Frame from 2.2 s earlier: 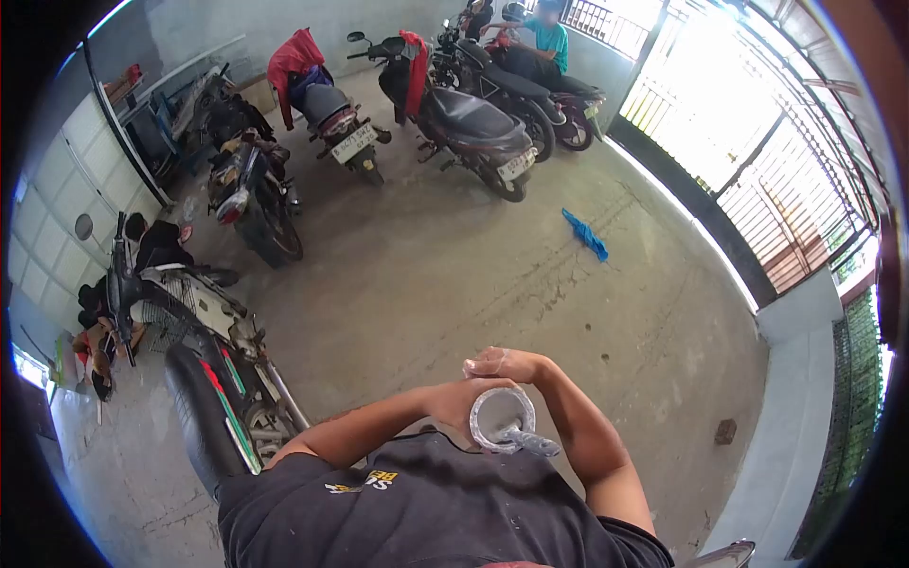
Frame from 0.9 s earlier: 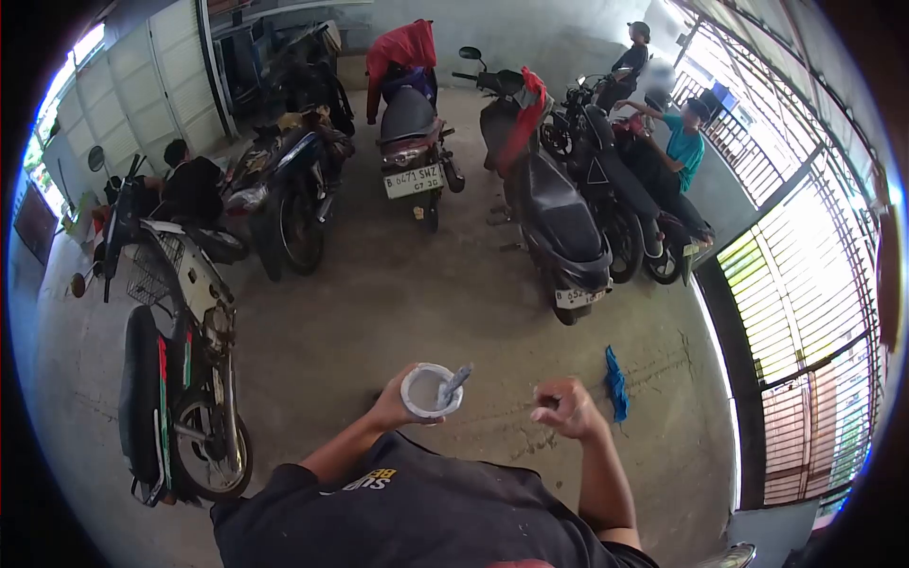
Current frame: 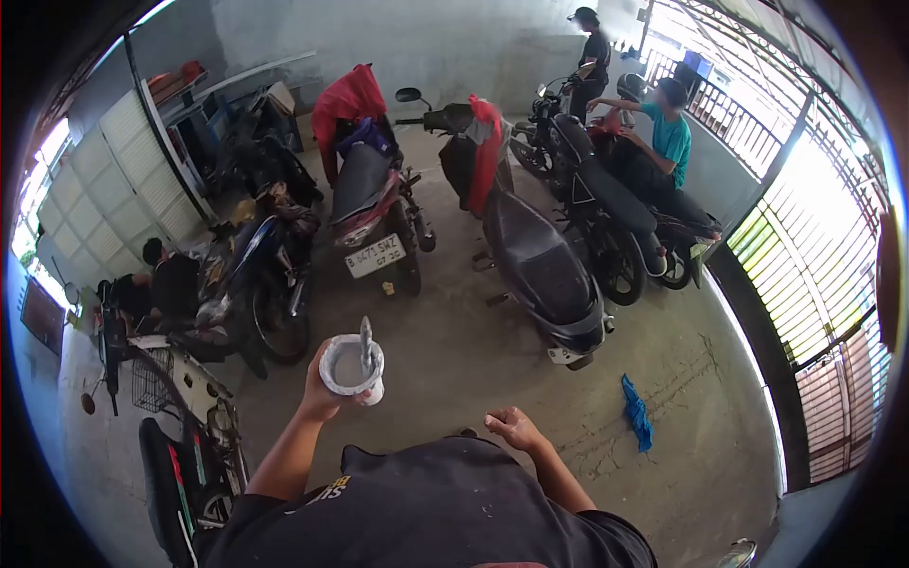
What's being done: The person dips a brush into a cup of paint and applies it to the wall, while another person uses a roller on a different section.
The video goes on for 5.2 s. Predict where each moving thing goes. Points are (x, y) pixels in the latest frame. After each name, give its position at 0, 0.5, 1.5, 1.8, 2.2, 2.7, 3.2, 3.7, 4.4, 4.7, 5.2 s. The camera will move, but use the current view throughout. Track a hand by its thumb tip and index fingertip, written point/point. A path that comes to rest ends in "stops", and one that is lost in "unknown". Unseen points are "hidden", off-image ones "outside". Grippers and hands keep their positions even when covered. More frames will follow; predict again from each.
white plastic paint cup: (352, 368) (380, 343) (336, 206) (392, 178) (453, 184) (429, 192) (364, 165) (370, 127) (419, 193) (405, 192) (344, 212)
paint brush with gray handle: (366, 345) (391, 322) (350, 193) (401, 165) (463, 176) (443, 186) (377, 160) (387, 120) (431, 184) (420, 184) (357, 204)
left hand: (373, 399)/(354, 345) (406, 360)/(381, 327) (352, 221)/(337, 197) (408, 191)/(392, 168) (468, 196)/(456, 178) (442, 203)/(432, 187) (376, 174)/(367, 158) (380, 136)/(371, 121) (436, 201)/(417, 188) (420, 203)/(405, 186) (358, 222)/(346, 205)
right hand: (484, 416)/(498, 428) (491, 300)/(507, 313) (420, 249)/(433, 262) (477, 239)/(483, 257) (528, 231)/(530, 249) (481, 166)/(495, 178) (397, 158)/(414, 165) (422, 183)/(432, 194) (478, 176)/(488, 186) (451, 158)/(461, 167) (385, 204)/(399, 214)

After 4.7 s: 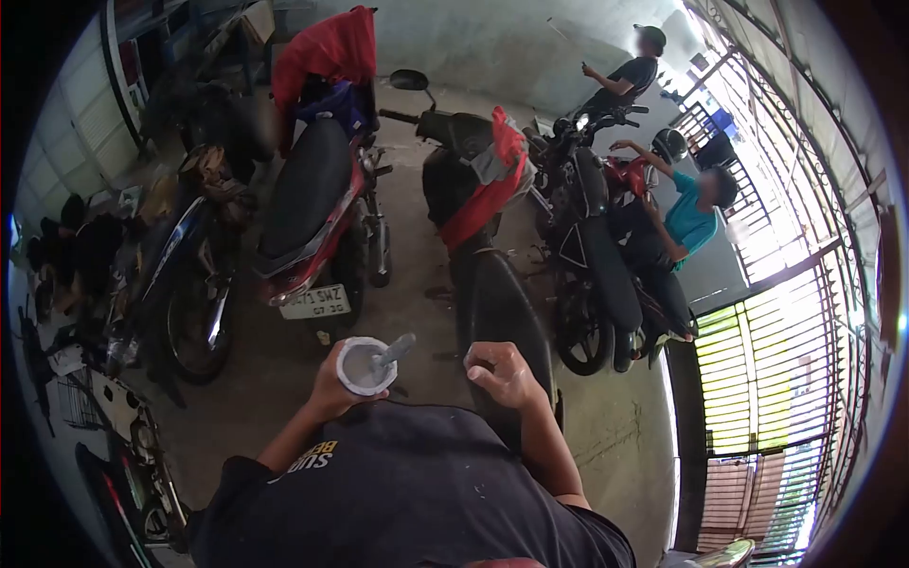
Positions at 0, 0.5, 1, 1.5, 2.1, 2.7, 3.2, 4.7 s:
white plastic paint cup: (366, 366) (266, 388) (300, 369) (366, 371) (351, 330) (392, 209) (431, 179) (474, 187)
paint brush with gray handle: (393, 352) (287, 376) (326, 354) (388, 358) (374, 319) (413, 203) (449, 173) (480, 180)
left hand: (389, 398)/(367, 349) (290, 420)/(268, 369) (326, 407)/(302, 345) (386, 401)/(369, 353) (374, 359)/(353, 314) (409, 237)/(395, 194) (448, 200)/(430, 165) (493, 211)/(471, 173)
right hand: (462, 372)/(472, 368) (332, 400)/(354, 407) (381, 412)/(393, 426) (425, 391)/(433, 414) (423, 301)/(427, 322) (437, 239)/(445, 265) (489, 242)/(490, 261) (681, 165)/(676, 166)

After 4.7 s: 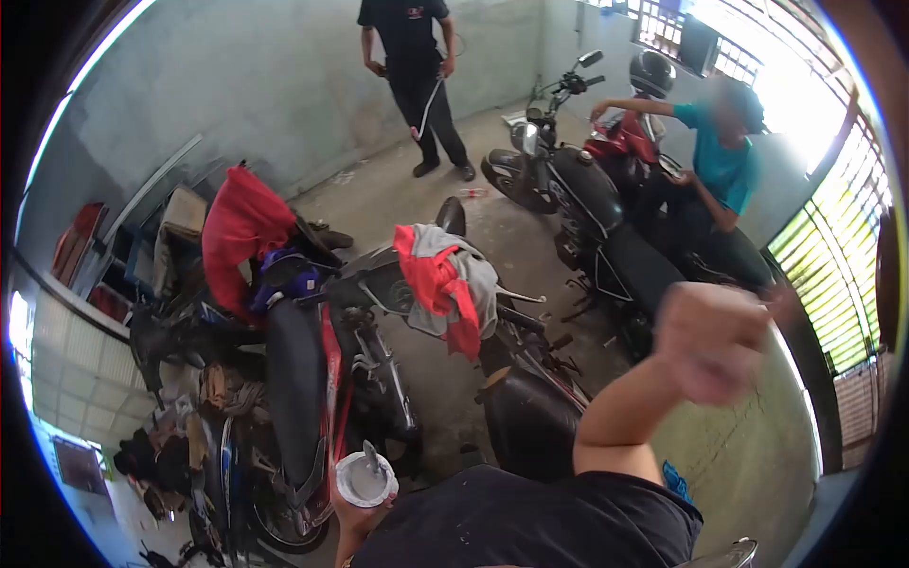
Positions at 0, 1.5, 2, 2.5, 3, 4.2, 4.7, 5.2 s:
white plastic paint cup: (366, 480) (235, 539) (221, 563) (203, 524) (203, 477) outside outside (813, 489)
paint brush with gray handle: (372, 459) (235, 524) (213, 546) (204, 511) (213, 475) outside outside (818, 484)
left hand: (402, 495)/(357, 458) (251, 545)/(228, 528) (233, 565)/(212, 557) (219, 534)/(196, 512) (214, 499)/(204, 467) outside outside (810, 503)/(816, 478)
right hand: (704, 370)/(693, 359) (270, 496)/(288, 500) (286, 536)/(291, 523) (319, 535)/(335, 527) (345, 557)/(360, 558) outside outside unknown

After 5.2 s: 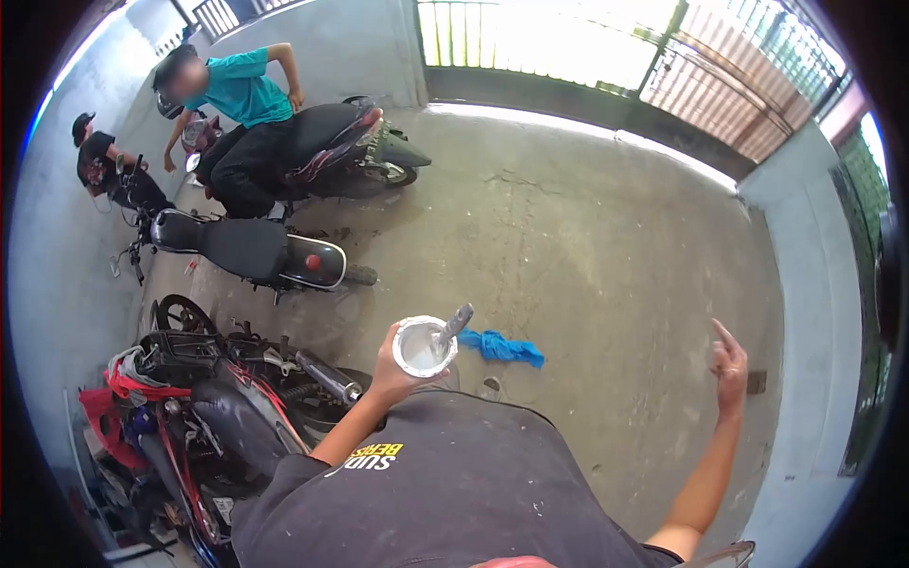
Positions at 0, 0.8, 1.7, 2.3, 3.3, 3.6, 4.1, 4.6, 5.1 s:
white plastic paint cup: (423, 348) (396, 64) (372, 21) (326, 29) (236, 65) (212, 71) (204, 87) (172, 93) (169, 109)
paint brush with gray handle: (452, 328) (410, 57) (374, 17) (318, 30) (232, 67) (210, 70) (200, 87) (171, 91) (166, 111)
left hand: (448, 372)/(422, 325) (415, 67)/(395, 61) (384, 18)/(366, 21) (333, 23)/(320, 34) (243, 59)/(232, 68) (219, 65)/(208, 74) (208, 80)/(200, 91) (178, 87)/(168, 96) (171, 102)/(166, 114)
right hand: (712, 361)/(707, 344) outside outside outside (232, 39)/(230, 43) (220, 41)/(221, 44) (198, 55)/(196, 59) (190, 83)/(193, 81) (167, 101)/(165, 106)

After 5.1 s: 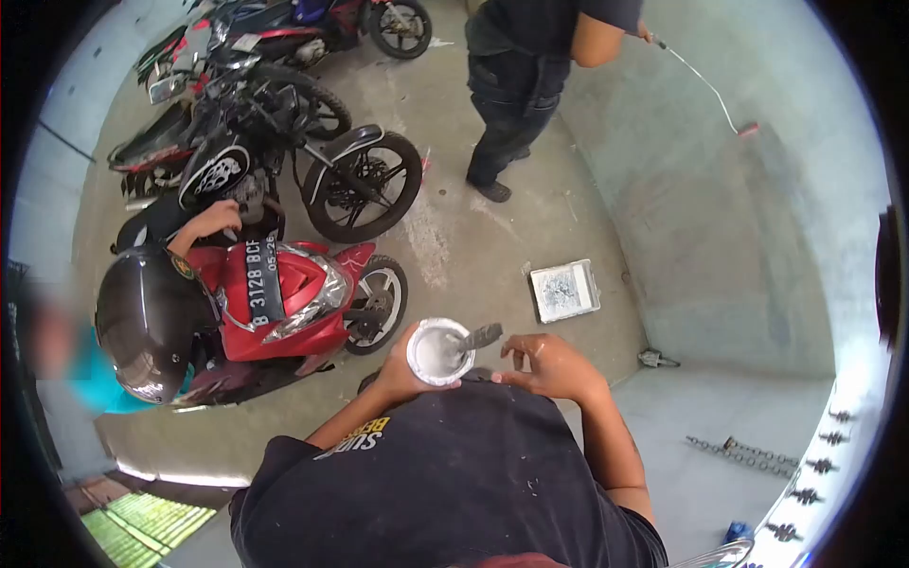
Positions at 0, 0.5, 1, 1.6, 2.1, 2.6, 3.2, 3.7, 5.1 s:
white plastic paint cup: (440, 352) (536, 229) (565, 210) (492, 142) (476, 88) (452, 41) (465, 5) outside outside
paint brush with gray handle: (476, 339) (573, 208) (598, 194) (523, 112) (501, 65) (474, 28) (484, 0) outside outside
left hand: (461, 386)/(442, 327) (532, 271)/(519, 191) (355, 258)/(353, 258) (330, 252)/(331, 254) (358, 212)/(349, 210) (412, 90)/(410, 100) (429, 33)/(426, 42) outside (373, 10)/(370, 22)
right hand: (499, 382)/(511, 359) (534, 261)/(536, 220) (560, 234)/(576, 192) (489, 164)/(500, 123) (477, 104)/(474, 78) (451, 51)/(449, 36) (458, 10)/(464, 3) outside outside

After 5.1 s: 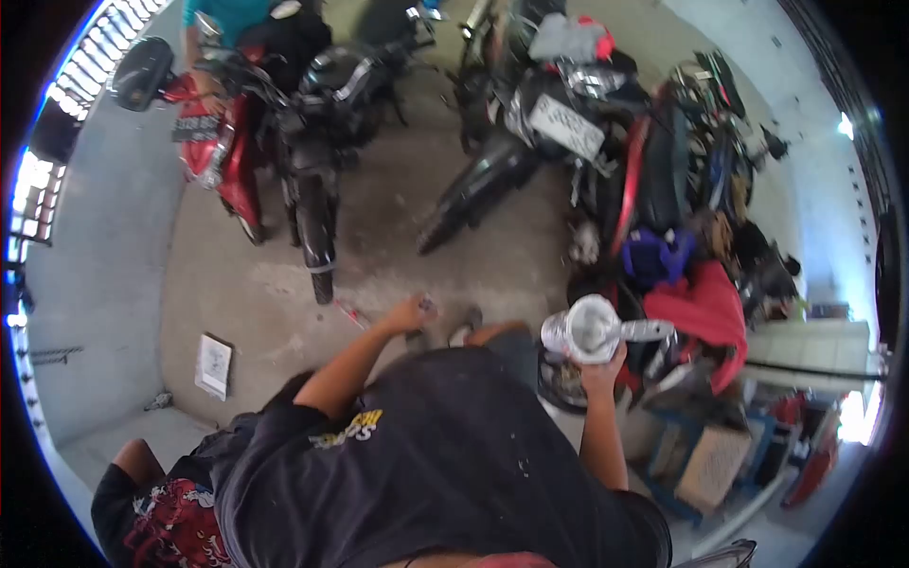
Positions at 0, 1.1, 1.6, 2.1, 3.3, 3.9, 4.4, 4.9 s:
white plastic paint cup: (585, 331) (600, 411) (581, 387) (631, 410) (623, 472) (582, 566) outside outside
paint brush with gray handle: (639, 331) (652, 430) (633, 392) (654, 417) (624, 480) outside outside outside
left hand: (438, 316)/(428, 305) (488, 345)/(493, 320) (352, 389)/(353, 391) (428, 337)/(428, 331) (601, 468)/(621, 470) (570, 567)/outside outside outside
right hand: (573, 349)/(603, 321) (580, 428)/(625, 414) (565, 407)/(597, 381) (616, 425)/(636, 400) (615, 480)/(627, 493) outside outside outside

